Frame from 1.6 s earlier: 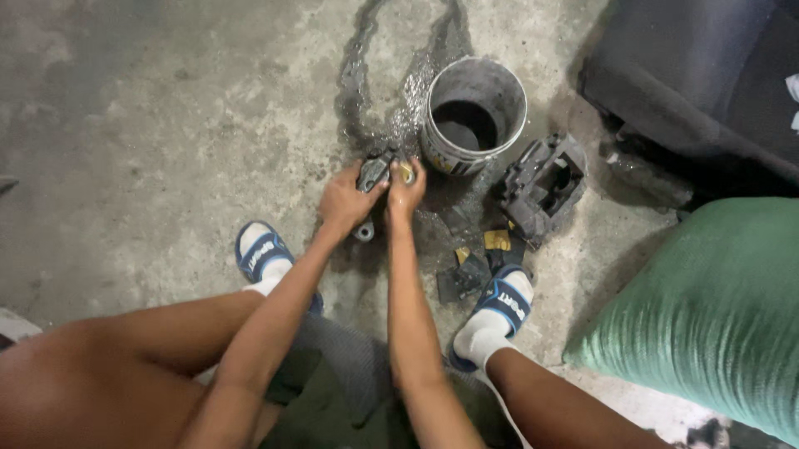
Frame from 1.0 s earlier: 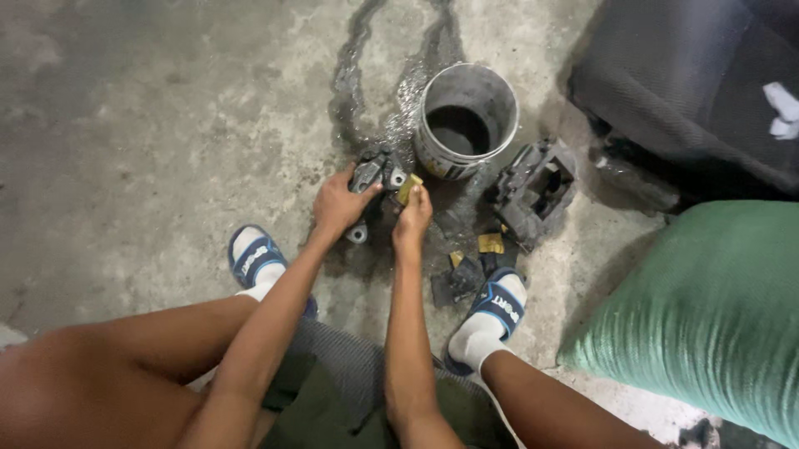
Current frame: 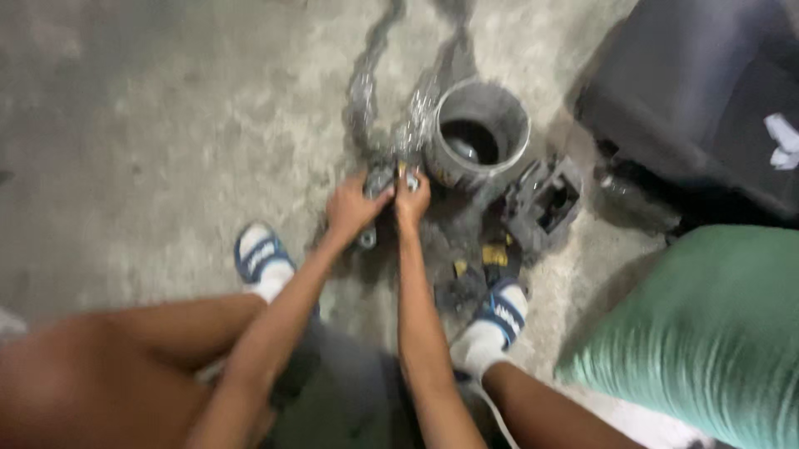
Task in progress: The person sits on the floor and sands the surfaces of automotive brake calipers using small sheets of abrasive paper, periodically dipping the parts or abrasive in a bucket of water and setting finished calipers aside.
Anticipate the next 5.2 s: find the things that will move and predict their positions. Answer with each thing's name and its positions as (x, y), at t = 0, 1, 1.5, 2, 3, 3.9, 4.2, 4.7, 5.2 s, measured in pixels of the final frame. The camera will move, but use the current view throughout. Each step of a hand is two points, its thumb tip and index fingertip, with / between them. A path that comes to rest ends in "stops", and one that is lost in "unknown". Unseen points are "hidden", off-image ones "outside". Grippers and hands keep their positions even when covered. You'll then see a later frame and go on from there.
small yellow sandpaper piece: (403, 171) (399, 173) (404, 169) (414, 177) (408, 173) (412, 174) (418, 182) (419, 171) (408, 192)
right hand: (402, 166)/(419, 162) (391, 166)/(408, 154) (398, 161)/(413, 156) (400, 166)/(413, 157) (394, 161)/(410, 150) (401, 161)/(416, 159) (405, 162)/(420, 163) (408, 155)/(421, 165) (415, 182)/(415, 182)

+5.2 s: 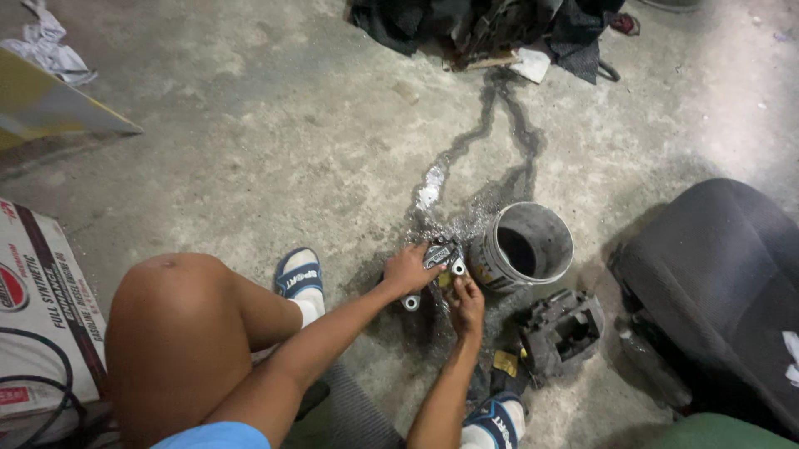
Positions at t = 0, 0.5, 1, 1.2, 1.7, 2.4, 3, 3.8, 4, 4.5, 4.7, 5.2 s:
wet metal brake caliper: (432, 264) (435, 271) (427, 264) (424, 264) (425, 266) (423, 281) stops
small yellow sandpaper piece: (446, 279) (465, 265) (456, 266) (460, 258) (528, 241) (492, 248) (462, 254) (475, 284) (461, 282) (459, 286) (452, 283) (451, 283)
left hand: (443, 268)/(423, 240) (446, 278)/(427, 247) (439, 267)/(420, 247) (437, 265)/(419, 237) (437, 269)/(421, 242) (435, 286)/(415, 259) (442, 280)/(424, 253) (444, 279)/(425, 253) (443, 280)/(423, 253) (441, 281)/(420, 253) stops
right hand: (455, 273)/(455, 273) (458, 254)/(471, 257) (449, 246)/(460, 241) (456, 237)/(471, 242) (521, 237)/(529, 243) (480, 273)/(476, 273) (461, 261)/(460, 258) (476, 282)/(473, 276) (459, 286)/(463, 278) (461, 295)/(461, 294) (452, 289)/(469, 286) (447, 280)/(460, 274)

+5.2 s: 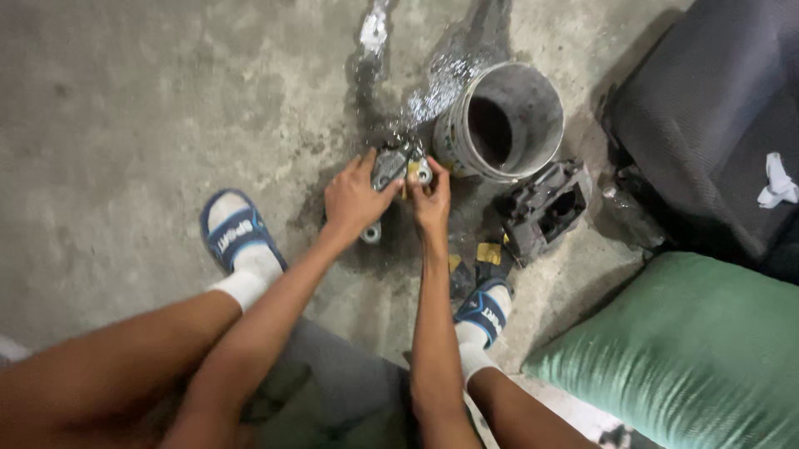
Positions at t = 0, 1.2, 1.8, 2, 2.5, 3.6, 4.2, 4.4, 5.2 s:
small yellow sandpaper piece: (413, 171) (423, 151) (428, 152) (424, 174) (419, 154) (421, 158) (422, 169) (426, 156) (433, 189)
right hand: (408, 169)/(422, 155) (417, 155)/(445, 154) (423, 146)/(454, 151) (424, 150)/(450, 155) (413, 154)/(439, 155) (415, 149)/(435, 159) (416, 150)/(439, 160) (418, 149)/(441, 159) (440, 172)/(444, 172)

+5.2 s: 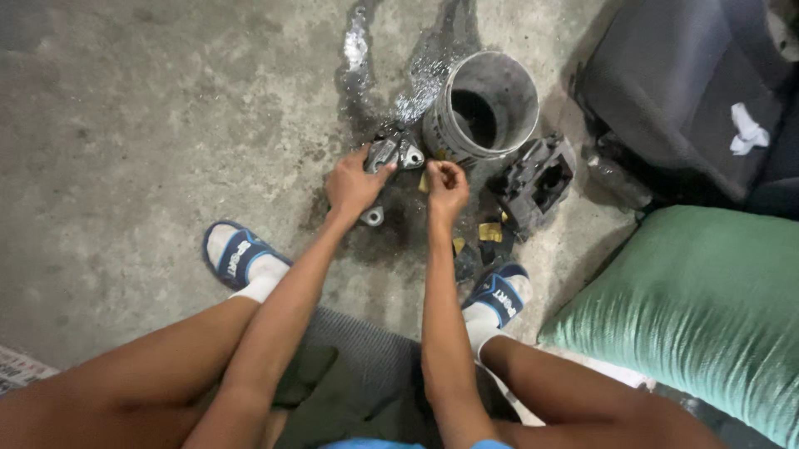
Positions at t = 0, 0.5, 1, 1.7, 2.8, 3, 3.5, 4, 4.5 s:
small yellow sandpaper piece: (427, 180) (393, 167) (396, 155) (400, 155) (404, 149) (409, 134) (412, 136) (415, 139) (419, 142)
left hand: (393, 167)/(366, 146) (380, 160)/(359, 141) (384, 164)/(356, 144) (388, 171)/(360, 148) (391, 163)/(361, 144) (385, 159)/(355, 138) (389, 165)/(357, 145) (399, 183)/(368, 159) (404, 171)/(374, 150)
right hand: (431, 163)/(435, 163) (399, 164)/(403, 163) (394, 148)/(412, 136) (391, 143)/(407, 131) (395, 134)/(408, 122) (398, 124)/(410, 131) (471, 78)/(474, 76) (451, 143)/(451, 142) (425, 149)/(419, 143)

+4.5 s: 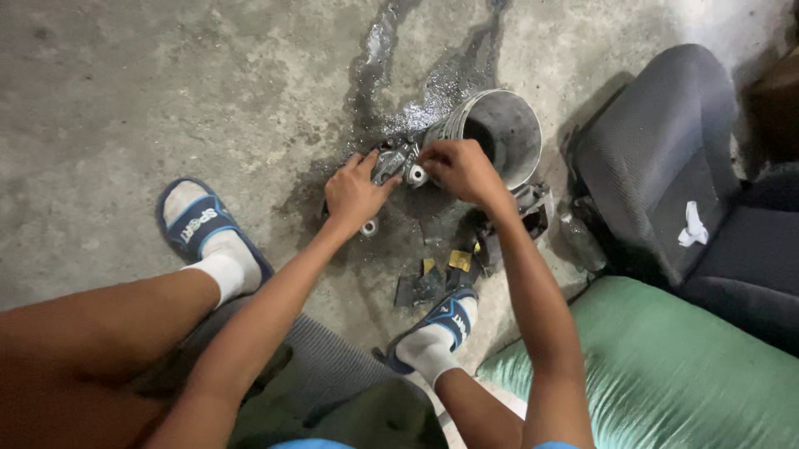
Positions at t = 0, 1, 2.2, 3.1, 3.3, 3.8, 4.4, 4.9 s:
wet metal brake caliper: (385, 177) (369, 164) (370, 164) hidden hidden hidden (369, 170) (376, 164)
small yellow sandpaper piece: (424, 158) (436, 222) (434, 217) (462, 255) hidden hidden hidden hidden
dark sandpaper sheet with yellow backing: (407, 291) (407, 291) (407, 291) (407, 291) (407, 291) (427, 268) (433, 264) (433, 264)
left hand: (399, 181)/(375, 151) (357, 126)/(358, 118) (390, 155)/(365, 126) unknown
right hand: (429, 167)/(424, 160) (434, 205)/(433, 214) (442, 209)/(430, 188) (448, 246)/(468, 239) (414, 270)/(432, 249) (441, 242)/(447, 236) (473, 245)/(474, 245) (501, 208)/(509, 197)

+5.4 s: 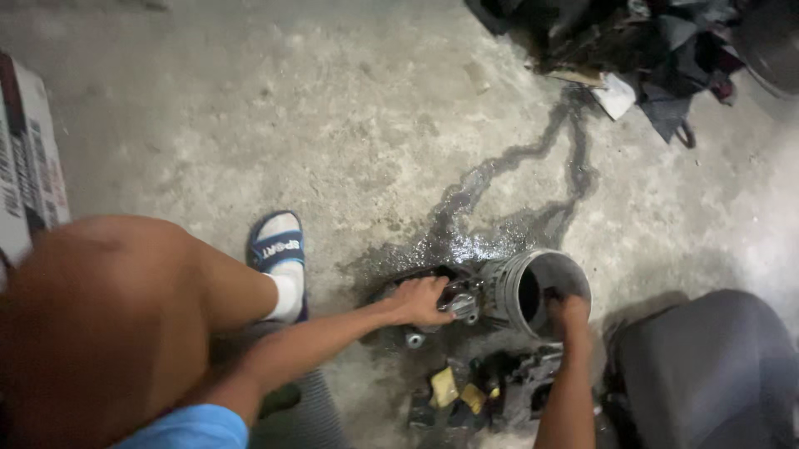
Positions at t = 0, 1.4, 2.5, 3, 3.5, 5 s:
wet metal brake caliper: (434, 301) (413, 260) (422, 268) stops
small yellow sandpaper piece: hidden (434, 327) (446, 334) (434, 328) (446, 304) (444, 318)
left hand: (451, 317)/(442, 281) (418, 259)/(391, 252) (436, 276)/(399, 260) (438, 278)/(407, 267) stops
right hand: (548, 292)/(552, 286) (440, 327)/(452, 317) (440, 338)/(454, 339) (435, 328)/(434, 331) (445, 309)/(445, 324) (449, 326)/(451, 328)

